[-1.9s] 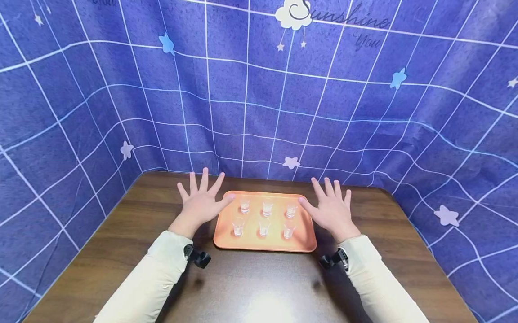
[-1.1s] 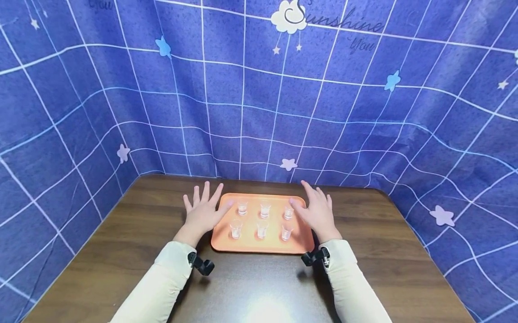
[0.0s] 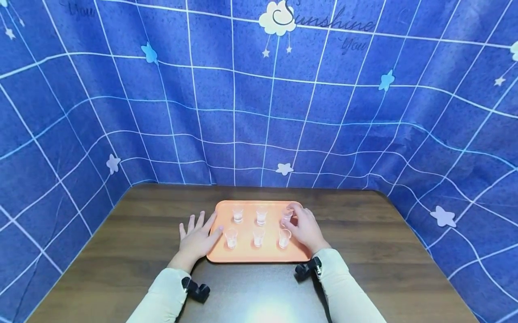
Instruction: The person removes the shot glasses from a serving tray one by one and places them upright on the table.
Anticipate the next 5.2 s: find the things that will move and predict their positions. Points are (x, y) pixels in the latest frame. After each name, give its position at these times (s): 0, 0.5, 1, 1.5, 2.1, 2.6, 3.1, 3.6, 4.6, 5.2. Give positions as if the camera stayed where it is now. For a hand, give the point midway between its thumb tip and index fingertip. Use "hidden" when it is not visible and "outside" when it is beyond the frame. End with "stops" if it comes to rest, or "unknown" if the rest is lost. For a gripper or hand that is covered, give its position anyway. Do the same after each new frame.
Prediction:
clear shot glass: (287, 215) (289, 214) (308, 209) (328, 210) (341, 215) (355, 215) stops
right hand: (279, 215) (282, 213) (300, 208) (321, 208) (336, 212) (349, 213) (348, 210) (326, 208) (295, 225) (284, 232)

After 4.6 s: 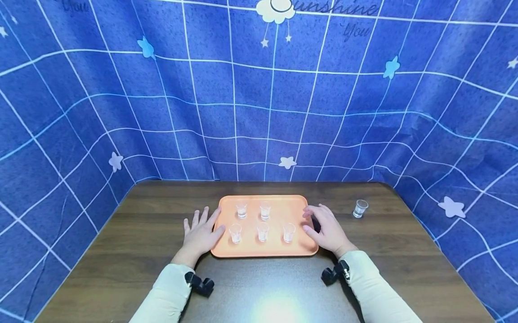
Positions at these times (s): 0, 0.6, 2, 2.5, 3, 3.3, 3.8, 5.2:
clear shot glass: (289, 233) (289, 233) (290, 230) (293, 227) (299, 221) (302, 219) (306, 217) (311, 214)
right hand: (298, 219) (288, 227) (281, 231) (285, 227) (290, 222) (294, 219) (298, 215) (303, 212)

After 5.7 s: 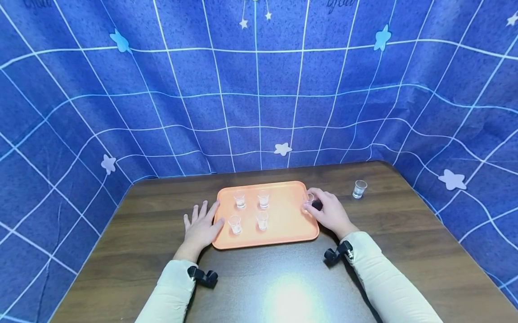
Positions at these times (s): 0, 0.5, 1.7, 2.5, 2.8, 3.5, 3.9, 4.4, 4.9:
clear shot glass: (309, 201) (309, 201) (313, 198) (319, 195) stops
right hand: (301, 199) (301, 199) (305, 197) (313, 193) stops

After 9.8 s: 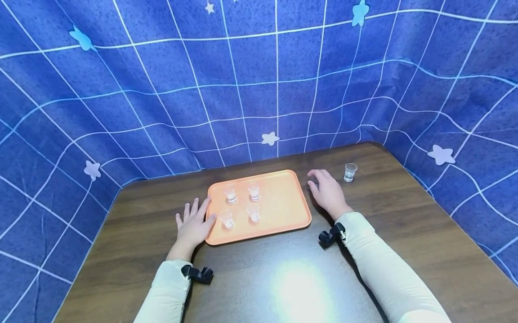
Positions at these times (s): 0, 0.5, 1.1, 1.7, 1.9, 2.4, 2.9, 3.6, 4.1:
clear shot glass: (254, 192) (254, 192) (254, 192) (254, 192) (254, 192) (253, 192) (253, 188) (271, 186) (290, 189)
right hand: (303, 179) (304, 177) (287, 172) (258, 182) (252, 183) (246, 186) (245, 189) (260, 187) (282, 189)

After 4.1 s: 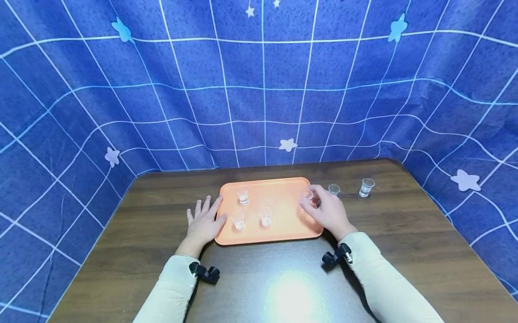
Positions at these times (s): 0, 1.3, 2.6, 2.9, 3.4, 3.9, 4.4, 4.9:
clear shot glass: (307, 196) (352, 210) (374, 207) stops
right hand: (298, 196) (347, 209) (367, 205) (366, 197) (328, 193) (292, 201) (265, 210) (258, 214)

